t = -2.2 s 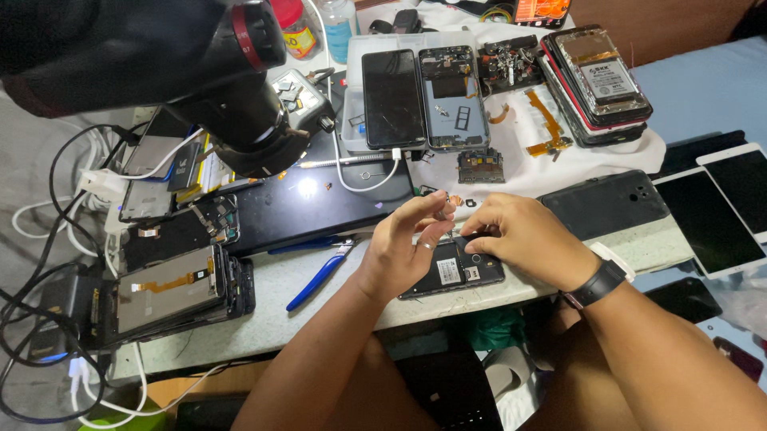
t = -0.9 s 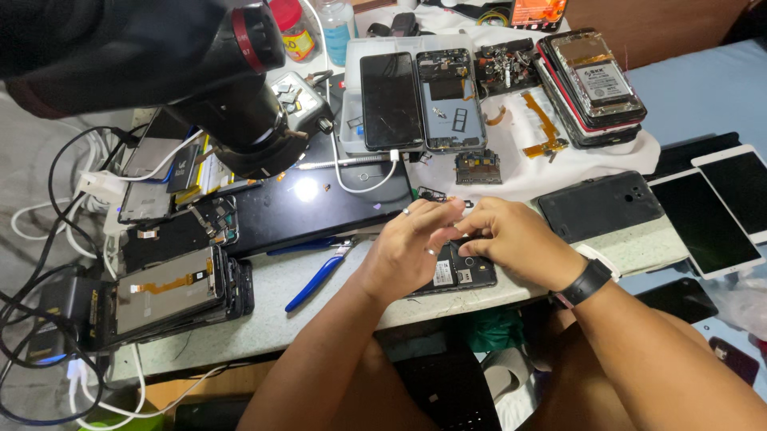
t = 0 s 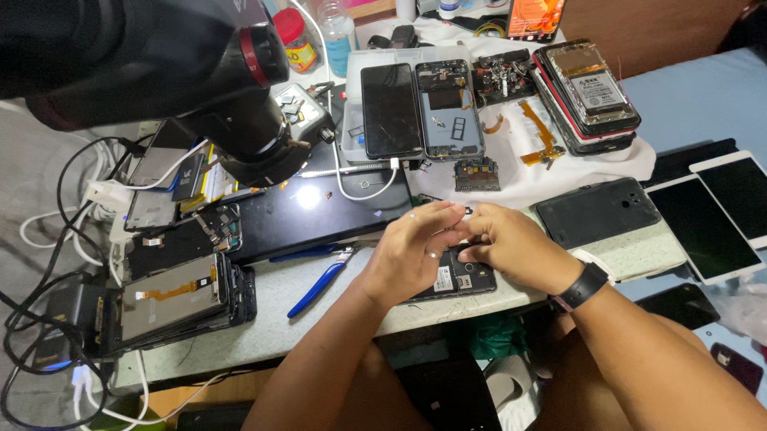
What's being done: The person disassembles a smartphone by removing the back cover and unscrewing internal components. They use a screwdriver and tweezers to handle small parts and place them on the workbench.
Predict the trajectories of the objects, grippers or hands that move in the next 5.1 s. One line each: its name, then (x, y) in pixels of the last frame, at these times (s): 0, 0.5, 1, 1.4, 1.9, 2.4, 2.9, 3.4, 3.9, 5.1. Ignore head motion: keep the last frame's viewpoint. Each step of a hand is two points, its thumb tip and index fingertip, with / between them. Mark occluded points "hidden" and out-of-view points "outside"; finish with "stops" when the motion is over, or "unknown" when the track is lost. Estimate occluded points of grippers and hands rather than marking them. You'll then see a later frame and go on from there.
precision screwdriver with red cap: (458, 224) (453, 224) (452, 225) (449, 224) (448, 224) (449, 225) (449, 226) (441, 221) (430, 219) (429, 213)
left hand: (455, 235)/(456, 211) (454, 236)/(454, 205) (457, 240)/(456, 212) (455, 237)/(449, 208) (452, 238)/(449, 208) (452, 240)/(451, 208) (455, 245)/(453, 210) (453, 235)/(444, 199) (446, 228)/(413, 195) (435, 224)/(409, 189)
right hand: (462, 258)/(462, 242) (464, 260)/(459, 243) (464, 260)/(458, 243) (464, 260)/(458, 244) (464, 259)/(458, 244) (465, 260)/(457, 242) (465, 261)/(457, 244) (466, 260)/(453, 241) (460, 253)/(457, 239) (475, 240)/(465, 227)

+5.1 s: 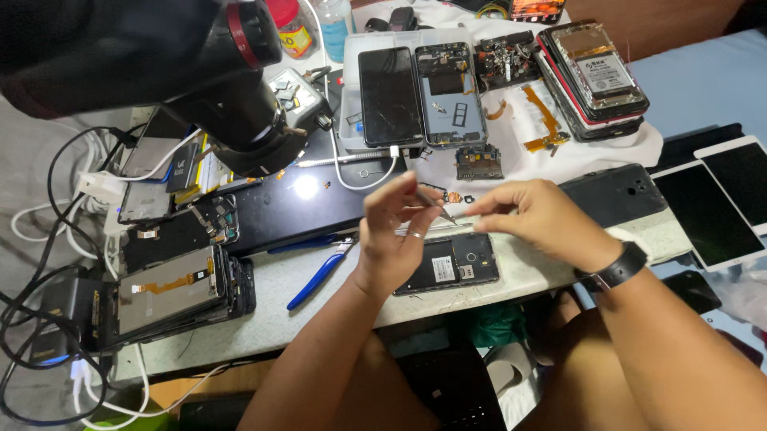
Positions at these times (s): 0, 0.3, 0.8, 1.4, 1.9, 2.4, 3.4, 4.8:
precision screwdriver with red cap: (431, 201) (448, 210) (458, 214) (466, 212) (472, 214) (480, 215) (476, 217) (475, 219)
left hand: (437, 213)/(410, 177) (449, 221)/(436, 185) (456, 229)/(453, 192) (461, 228)/(463, 196) (453, 228)/(474, 196) (462, 230)/(482, 203) (473, 228)/(476, 202) (476, 230)/(477, 201)
right hand: (478, 229)/(468, 216) (481, 253)/(476, 231) (473, 258)/(470, 232) (472, 255)/(468, 231) (464, 254)/(460, 229) (464, 255)/(465, 230) (469, 245)/(468, 237) (468, 244)/(468, 234)

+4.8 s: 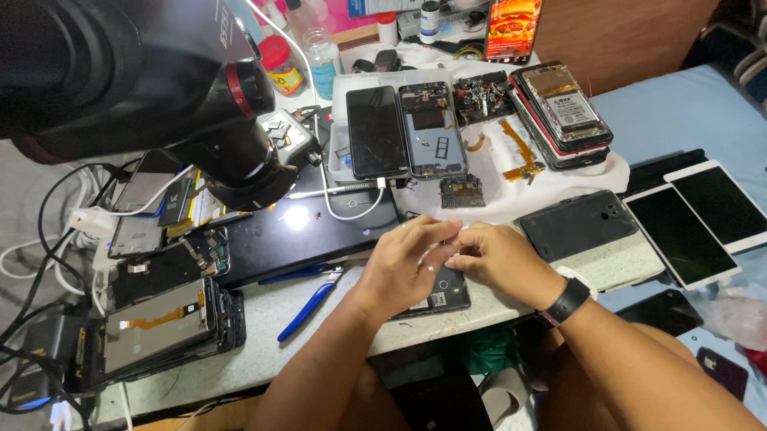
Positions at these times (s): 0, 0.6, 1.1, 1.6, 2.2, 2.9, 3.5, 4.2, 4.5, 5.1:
precision screwdriver with red cap: (454, 239) (438, 234) (426, 225) (417, 222) (413, 219) (407, 217) (410, 217) (419, 209) (426, 223) (449, 232)
left hand: (456, 250)/(455, 223) (452, 245)/(438, 216) (439, 232)/(416, 203) (429, 224)/(399, 196) (422, 218)/(387, 192) (413, 208)/(376, 186) (416, 209)/(378, 186) (428, 220)/(391, 175) (433, 228)/(413, 188) (446, 248)/(450, 210)
right hand: (451, 264)/(450, 254) (449, 264)/(444, 251) (450, 247)/(453, 247) (449, 247)/(447, 244) (452, 240)/(450, 236) (445, 252)/(451, 245) (446, 251)/(451, 240) (454, 248)/(456, 242) (462, 247)/(462, 242) (457, 281)/(457, 260)

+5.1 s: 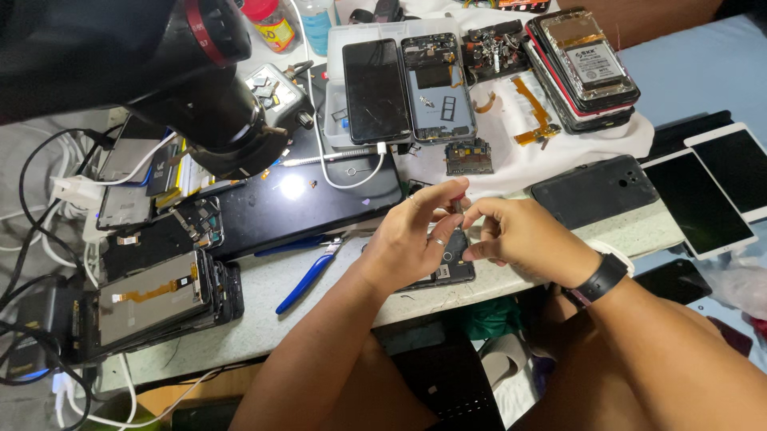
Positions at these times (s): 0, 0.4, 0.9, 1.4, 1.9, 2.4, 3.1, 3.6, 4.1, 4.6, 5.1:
precision screwdriver with red cap: (459, 206) (470, 216) (472, 215) (467, 212) (469, 214) (463, 212) (465, 214) (463, 211) (470, 215) stops
left hand: (455, 222)/(460, 182) (460, 226)/(473, 194) (461, 225)/(475, 189) (463, 223)/(472, 185) (460, 225)/(474, 187) (459, 221)/(466, 185) (457, 229)/(470, 192) (469, 220)/(467, 191) (472, 225)/(476, 194) (472, 230)/(478, 200) (476, 230)/(475, 200)

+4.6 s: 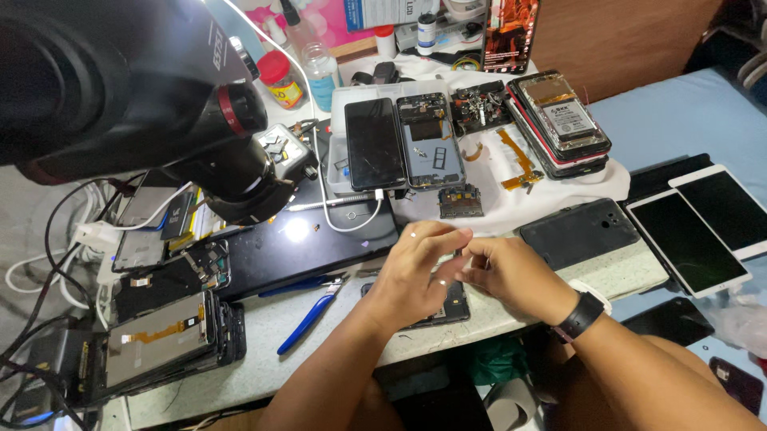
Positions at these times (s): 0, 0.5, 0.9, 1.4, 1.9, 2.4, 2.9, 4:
precision screwdriver with red cap: (459, 251) (457, 250) (460, 252) (460, 250) (450, 243) (439, 238) (435, 234) (452, 247)
black smartphone with back cover off and white labels: (417, 302) (417, 302) (417, 302) (417, 302) (417, 302) (417, 302) (417, 302) (419, 285)
left hand: (462, 262)/(465, 234) (466, 262)/(462, 235) (464, 264)/(463, 232) (465, 263)/(463, 230) (462, 254)/(446, 218) (453, 244)/(425, 211) (450, 240)/(418, 203) (458, 259)/(449, 224)
right hand: (457, 274)/(467, 274) (459, 275)/(469, 274) (460, 274)/(469, 272) (461, 274)/(472, 275) (463, 271)/(465, 270) (460, 269)/(468, 271) (466, 259)/(466, 260) (469, 311)/(459, 253)

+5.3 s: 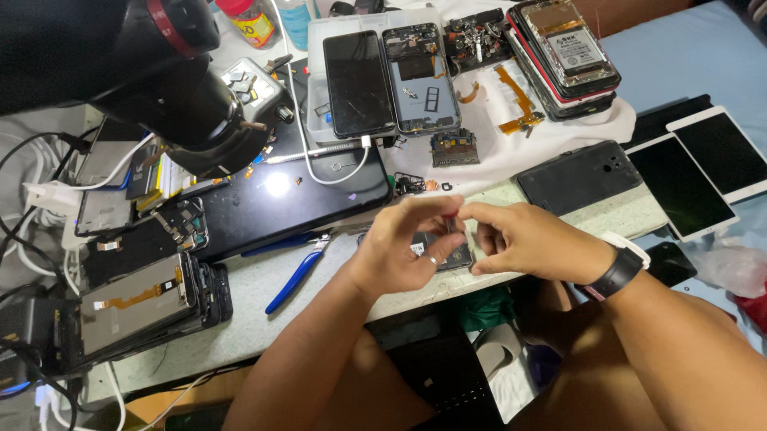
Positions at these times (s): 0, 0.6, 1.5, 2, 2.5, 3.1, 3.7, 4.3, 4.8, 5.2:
precision screwdriver with red cap: (453, 223) (460, 230) (475, 237) (447, 233) (441, 243) (419, 239) (432, 240) (421, 233) stops
black smartphone with back cover off and white labels: (415, 250) (415, 246) (410, 245) (398, 250) (398, 253) (392, 242) (388, 245) stops
left hand: (458, 240)/(454, 198) (464, 247)/(462, 213) (473, 254)/(481, 218) (451, 253)/(446, 216) (438, 256)/(438, 224) (425, 249)/(410, 218) (432, 254)/(430, 225) (432, 247)/(422, 216) (427, 243)/(421, 214) (433, 247)/(424, 218)
right hand: (474, 271)/(453, 221) (472, 260)/(461, 226) (469, 260)/(463, 238) (452, 261)/(446, 245) (445, 265)/(441, 250) (446, 260)/(430, 246) (442, 259)/(432, 245) (439, 260)/(429, 248) (435, 264)/(422, 252) (433, 261)/(426, 250)

